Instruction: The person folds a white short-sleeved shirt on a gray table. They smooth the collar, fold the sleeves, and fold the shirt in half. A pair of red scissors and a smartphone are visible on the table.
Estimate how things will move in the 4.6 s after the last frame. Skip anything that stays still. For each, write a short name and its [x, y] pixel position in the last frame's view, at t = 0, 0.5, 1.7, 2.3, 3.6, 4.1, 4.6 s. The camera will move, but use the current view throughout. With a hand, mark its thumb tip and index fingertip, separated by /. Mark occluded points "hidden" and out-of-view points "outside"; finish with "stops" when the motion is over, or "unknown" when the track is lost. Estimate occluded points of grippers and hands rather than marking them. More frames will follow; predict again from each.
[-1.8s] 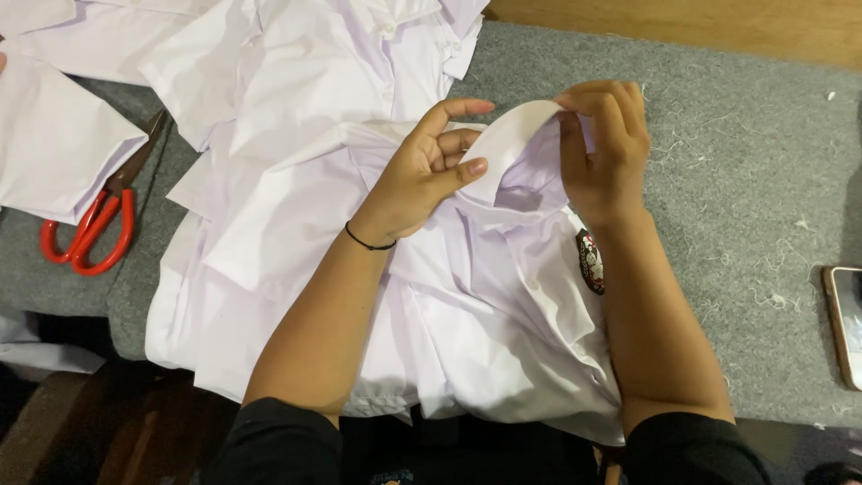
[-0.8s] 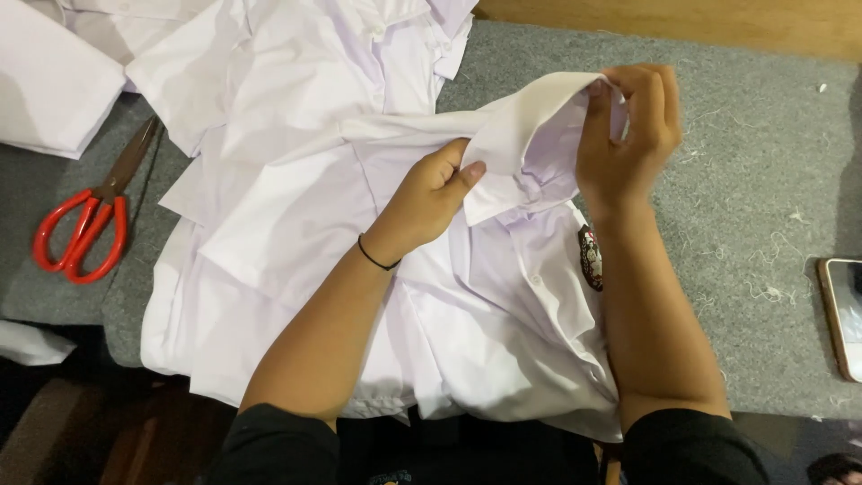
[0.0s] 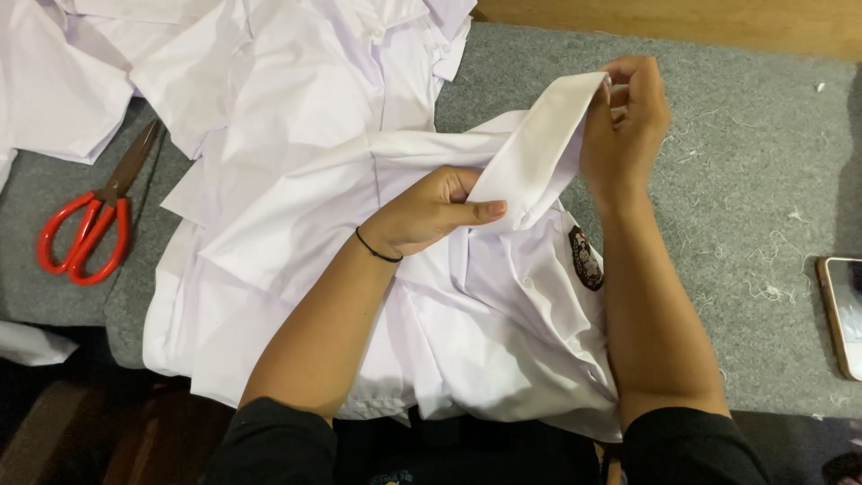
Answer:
left hand: [503, 210]/[520, 202] [503, 189]/[511, 176] [452, 164]/[449, 137] [388, 152]/[431, 123] [437, 121]/[420, 120] [497, 188]/[482, 170] [490, 171]/[476, 184]
right hand: [601, 79]/[600, 82] [577, 104]/[562, 84] [528, 129]/[539, 106] [558, 140]/[523, 114] [536, 104]/[561, 144] [543, 99]/[557, 136] [528, 127]/[543, 125]

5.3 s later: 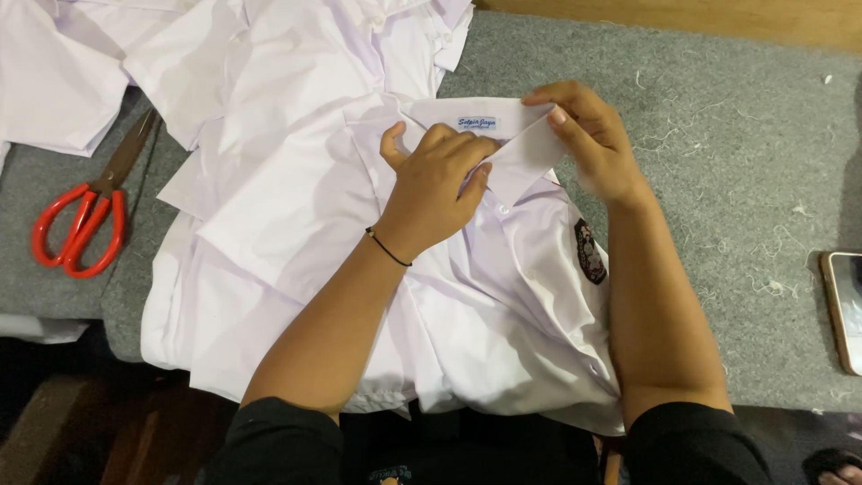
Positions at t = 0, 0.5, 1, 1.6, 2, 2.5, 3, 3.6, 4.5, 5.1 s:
white short-sleeved shirt with badge: [471, 256] [472, 255] [476, 257] [464, 256] [462, 256] [464, 259] [463, 255] [497, 322] [466, 373] [510, 412]
left hand: [479, 167]/[499, 157] [478, 178]/[487, 173] [462, 183]/[479, 194] [405, 124]/[435, 118] [421, 130]/[426, 135] [432, 138]/[424, 145] [406, 106]/[416, 88] [497, 172]/[460, 126] [348, 345]/[362, 353] [387, 376]/[356, 338]
right hand: [554, 111]/[530, 106] [540, 124]/[534, 120] [540, 131]/[550, 134] [458, 177]/[483, 159] [465, 185]/[480, 196] [469, 189]/[490, 202] [533, 116]/[516, 117] [489, 207]/[488, 164] [566, 307]/[554, 258] [677, 248]/[694, 276]

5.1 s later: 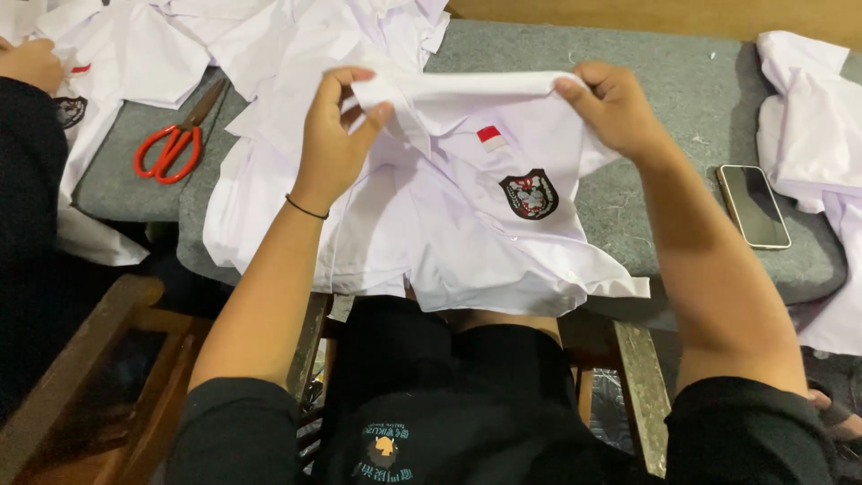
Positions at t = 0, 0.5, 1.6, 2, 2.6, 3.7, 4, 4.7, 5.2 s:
white short-sleeved shirt with badge: [465, 189] [465, 181] [477, 155] [483, 183] [471, 222] [470, 214] [472, 209] [471, 215] [451, 208]
left hand: [385, 106]/[370, 81] [394, 31]/outside [358, 12]/outside unknown
right hand: [559, 83]/[574, 105] [619, 118]/[632, 104] [859, 104]/[811, 59] [747, 88]/[741, 95] [636, 169]/[635, 176] [592, 154]/[592, 135] [593, 158]/[615, 139] [556, 134]/[568, 115] [632, 152]/[640, 141]

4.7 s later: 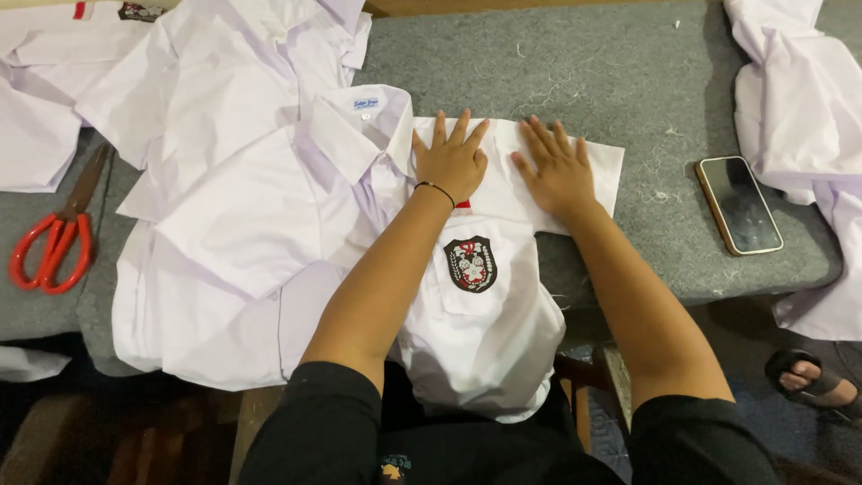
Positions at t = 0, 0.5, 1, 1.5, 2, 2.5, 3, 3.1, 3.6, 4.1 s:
white short-sleeved shirt with badge: [431, 256] [407, 249] [413, 230] [420, 202] [422, 210] [428, 199] [418, 211] [417, 212] [412, 218] [410, 221]
left hand: [477, 152]/[484, 123] [428, 105]/[434, 84] [358, 72]/[345, 68] [377, 69]/[407, 17] [456, 199]/[439, 135] [434, 249]/[430, 209] [428, 278]/[456, 279] stops
right hand: [514, 155]/[525, 125] [603, 155]/[610, 140] [639, 106]/[644, 104] [614, 84]/[613, 74] [466, 167]/[458, 142] [528, 173]/[528, 146] [471, 253]/[462, 232] [469, 251]/[464, 233] [478, 216]/[478, 218] [458, 242]/[461, 223]

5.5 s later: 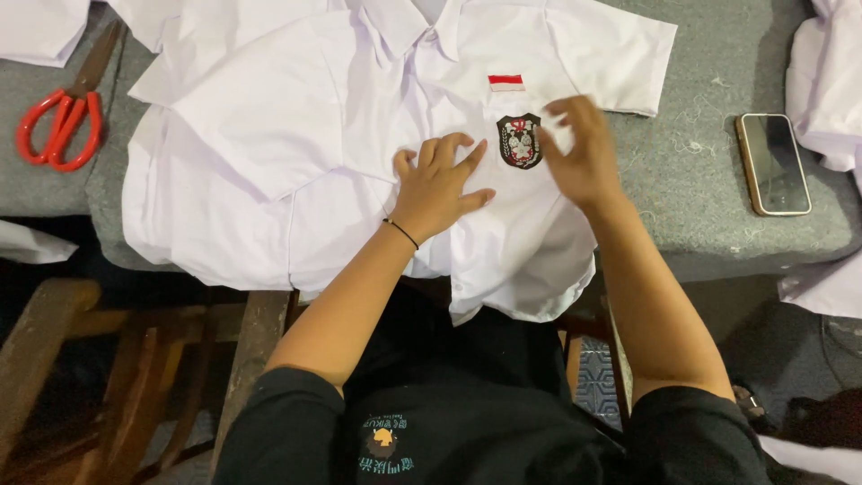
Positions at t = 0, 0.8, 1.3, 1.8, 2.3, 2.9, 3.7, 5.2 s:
white short-sleeved shirt with badge: [434, 135] [433, 136] [433, 134] [434, 133] [436, 132] [437, 129] [442, 131] [453, 130]
left hand: [490, 193]/[484, 148] [489, 195]/[481, 148] [490, 195]/[482, 147] [489, 196]/[480, 146] [488, 195]/[499, 164] [480, 196]/[479, 201] [470, 159]/[472, 134] [443, 86]/[431, 52]
right hand: [542, 135]/[550, 108] [559, 120]/[566, 131] [498, 161]/[510, 154] [496, 156]/[508, 168] [570, 133]/[574, 113] [598, 141]/[594, 112] [561, 111]/[558, 92] [592, 110]/[602, 119]

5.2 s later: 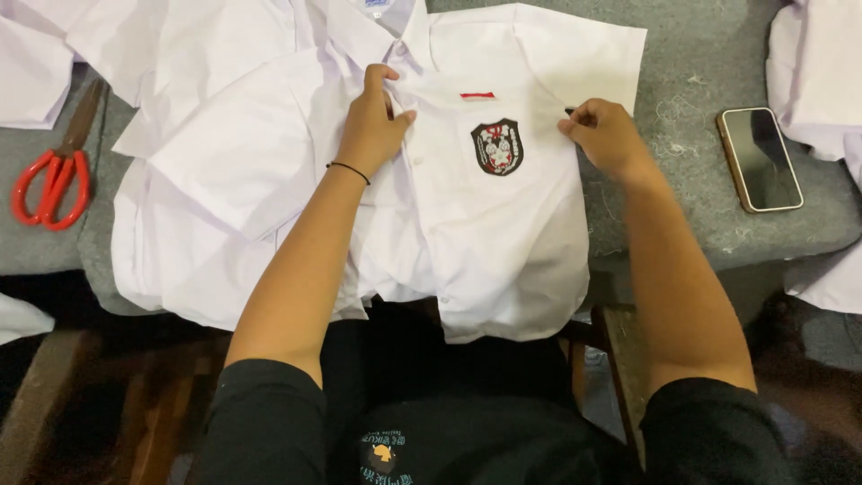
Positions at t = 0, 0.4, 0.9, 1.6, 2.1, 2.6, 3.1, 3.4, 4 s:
white short-sleeved shirt with badge: [424, 155] [451, 120] [439, 130] [425, 134] [419, 130] stops
left hand: [408, 113]/[393, 83] outside [418, 73]/[405, 24] [413, 72]/[403, 32] [405, 73]/[399, 35] [401, 117]/[391, 103] stops
right hand: [562, 122]/[573, 130] [568, 17]/[572, 21] [470, 67]/[468, 47] [405, 114]/[402, 114] [417, 85]/[428, 98] [411, 111]/[407, 104] [410, 112]/[411, 108] [416, 114]/[418, 113] [414, 117]/[412, 112]

